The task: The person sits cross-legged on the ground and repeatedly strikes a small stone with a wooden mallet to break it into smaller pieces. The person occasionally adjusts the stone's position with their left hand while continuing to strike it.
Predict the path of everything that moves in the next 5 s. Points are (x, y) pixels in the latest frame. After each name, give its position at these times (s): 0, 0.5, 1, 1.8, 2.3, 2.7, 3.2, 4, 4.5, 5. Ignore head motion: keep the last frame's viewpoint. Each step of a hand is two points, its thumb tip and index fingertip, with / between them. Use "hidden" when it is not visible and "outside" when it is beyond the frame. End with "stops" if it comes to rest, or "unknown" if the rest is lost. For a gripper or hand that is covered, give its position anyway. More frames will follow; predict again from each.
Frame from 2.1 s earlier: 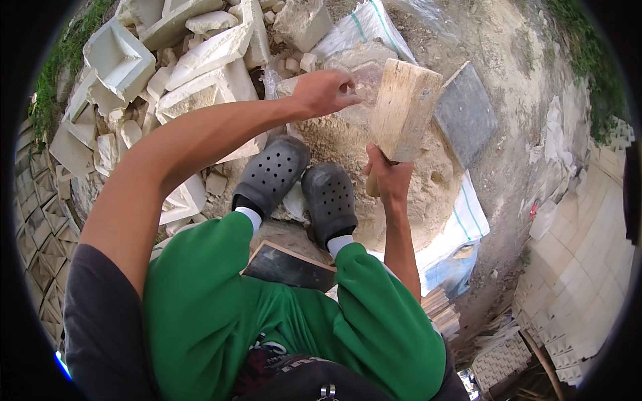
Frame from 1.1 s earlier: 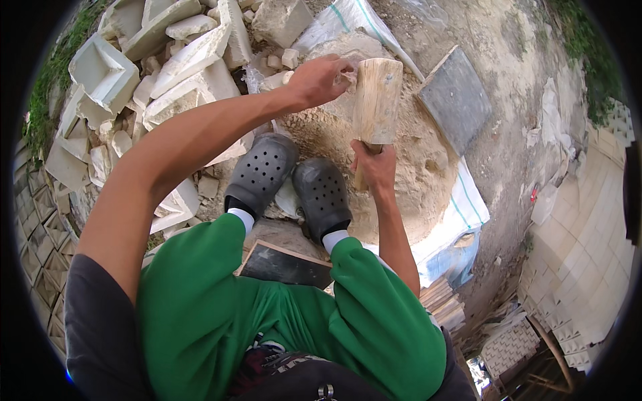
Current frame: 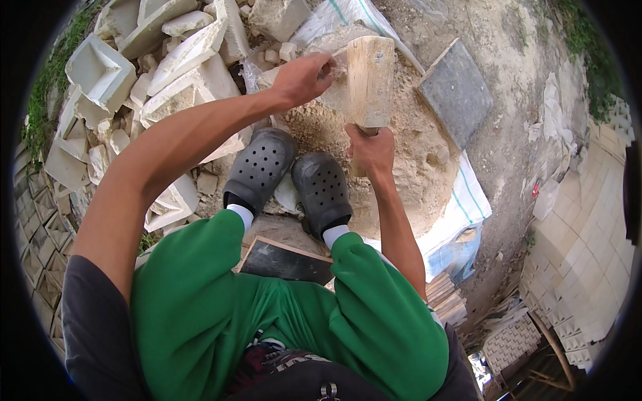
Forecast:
wooden mallet: (369, 86) (362, 89) (363, 90) (389, 90) (392, 86) (377, 80) (370, 82) (357, 90) (399, 94) (362, 81)
left hand: (332, 79)/(332, 65) (328, 76)/(329, 59) (335, 80)/(334, 66) (339, 85)/(336, 70) (338, 80)/(337, 70) (333, 79)/(333, 70) (328, 79)/(325, 73) (328, 79)/(325, 72) (345, 75)/(343, 65) (334, 99)/(330, 88)
right hand: (350, 128)/(353, 130) (344, 129)/(349, 132) (344, 129)/(347, 136) (353, 124)/(355, 127) (353, 121)/(356, 124) (351, 121)/(356, 125) (348, 123)/(355, 123) (345, 130)/(353, 126) (371, 130)/(374, 137) (350, 124)/(357, 124)

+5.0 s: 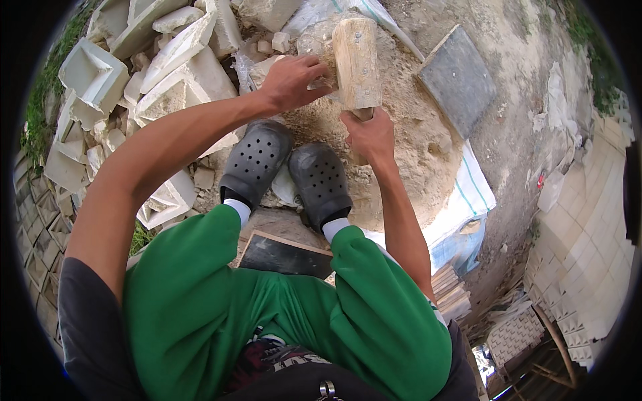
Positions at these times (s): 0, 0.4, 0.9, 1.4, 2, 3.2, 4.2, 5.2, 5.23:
wooden mallet: (357, 68) (362, 74) (359, 73) (358, 71) (378, 71) (364, 70) (383, 67) (373, 75) (362, 74)
left hand: (329, 88)/(325, 76) (326, 95)/(328, 90) (319, 95)/(327, 91) (319, 95)/(325, 90) (334, 75)/(337, 68) (321, 43)/(319, 38) (325, 59)/(324, 52) (317, 81)/(315, 74) (318, 81)/(315, 74)
right hand: (346, 113)/(354, 113) (347, 117)/(353, 119) (343, 119)/(352, 122) (343, 119)/(350, 119) (357, 117)/(364, 121) (347, 117)/(354, 118) (351, 111)/(358, 111) (346, 115)/(353, 119) (344, 117)/(352, 121)

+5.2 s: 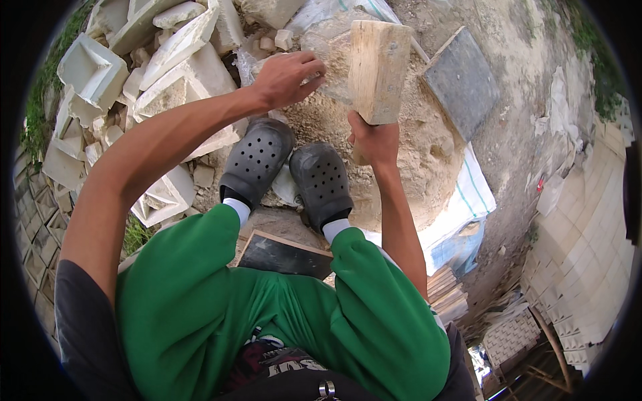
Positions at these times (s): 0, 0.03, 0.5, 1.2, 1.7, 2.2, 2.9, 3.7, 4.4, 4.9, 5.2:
wooden mallet: (378, 75) (367, 74) (388, 75) (379, 66) (375, 77) (381, 82) (363, 69) (364, 81) (376, 85) stops
small pale stone: hidden hidden hidden hidden hidden hidden (286, 39) (312, 56) (332, 52) (331, 57) (339, 51)
left hand: (321, 80)/(319, 73) (322, 80)/(320, 73) (344, 61)/(341, 51) (316, 61)/(315, 51) (314, 71)/(318, 65) (336, 63)/(344, 58) (287, 50)/(288, 40) (314, 65)/(314, 48) (338, 62)/(333, 48) (334, 71)/(332, 52) (341, 61)/(340, 44)
right hand: (350, 115)/(356, 119) (348, 117)/(355, 121) (362, 117)/(369, 123) (353, 114)/(360, 113) (353, 121)/(360, 127) (357, 124)/(363, 130) (350, 117)/(359, 120) (346, 124)/(351, 129) (354, 128)/(360, 134) stops

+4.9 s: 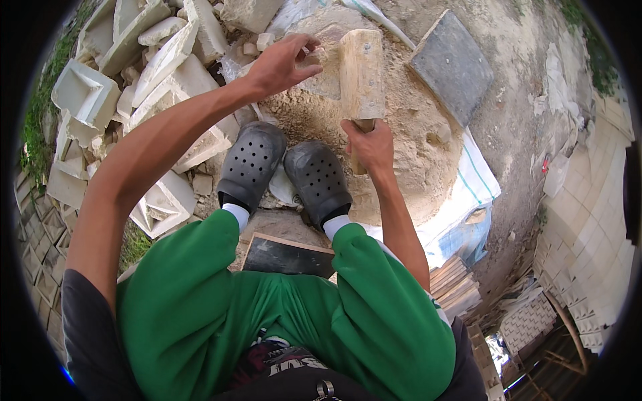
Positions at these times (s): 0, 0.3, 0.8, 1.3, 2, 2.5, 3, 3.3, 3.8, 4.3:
wooden mallet: (362, 78) (361, 78) (380, 59) (383, 60) (344, 52) (352, 49) (353, 47) (336, 60) (352, 47) (370, 53)
left hand: (318, 68)/(315, 50) (324, 57)/(321, 40) (321, 60)/(314, 51) (314, 59)/(311, 53) (302, 59)/(302, 52) (298, 58)/(299, 50) (295, 58)/(295, 51) (297, 57)/(297, 50) (308, 65)/(305, 42) (311, 61)/(312, 41)
right hand: (345, 122)/(351, 128) (345, 122)/(350, 128) (346, 106)/(353, 106) (344, 103)/(347, 104) (332, 103)/(339, 103) (336, 101)/(344, 96) (331, 95)/(342, 87) (324, 105)/(333, 100) (333, 98)/(341, 95) (341, 100)/(346, 101)

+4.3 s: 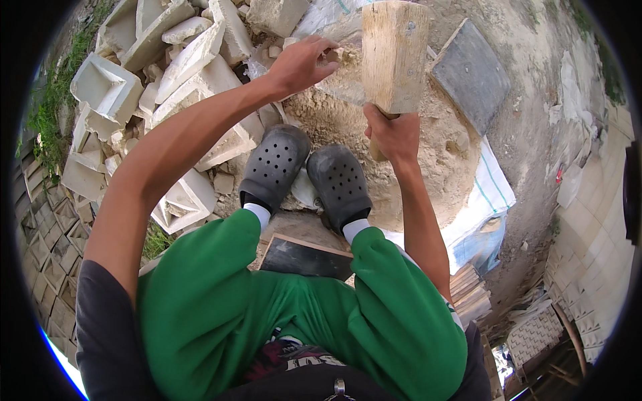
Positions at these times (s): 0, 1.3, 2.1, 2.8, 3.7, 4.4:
wooden mallet: (394, 61) (380, 74) (361, 83) (397, 80) (372, 67) (421, 67)
small pale stone: (335, 55) (327, 49) (310, 49) (312, 54) (328, 53) (325, 51)
left hand: (336, 66)/(338, 46) (327, 60)/(323, 41) (313, 60)/(305, 41) (315, 63)/(309, 47) (327, 64)/(324, 47) (322, 63)/(325, 45)
right hand: (366, 106)/(371, 107) (372, 124)/(379, 125) (359, 128)/(369, 120) (380, 127)/(391, 119) (371, 118)/(378, 113) (380, 111)/(384, 105)

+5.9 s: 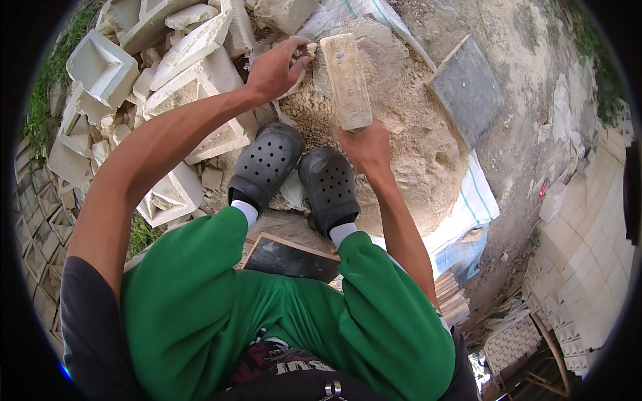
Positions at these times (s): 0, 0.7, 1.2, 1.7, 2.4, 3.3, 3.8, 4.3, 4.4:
wooden mallet: (346, 83) (363, 69) (385, 92) (414, 113) (414, 113) (376, 119) (371, 88) (366, 103) (364, 100)
left hand: (309, 60)/(305, 41) (302, 67)/(300, 49) (298, 69)/(298, 55) (355, 92)/(357, 54) (355, 98)/(346, 52) (331, 84)/(342, 45) (331, 91)/(345, 43) (319, 89)/(344, 40) (317, 89)/(343, 41)
right hand: (340, 128)/(350, 119) (353, 120)/(359, 118) (366, 140)/(369, 144) (383, 151)/(384, 156) (384, 153)/(385, 157) (365, 166)/(369, 168) (363, 143)/(370, 139) (364, 153)/(371, 151) (364, 155)/(371, 154)

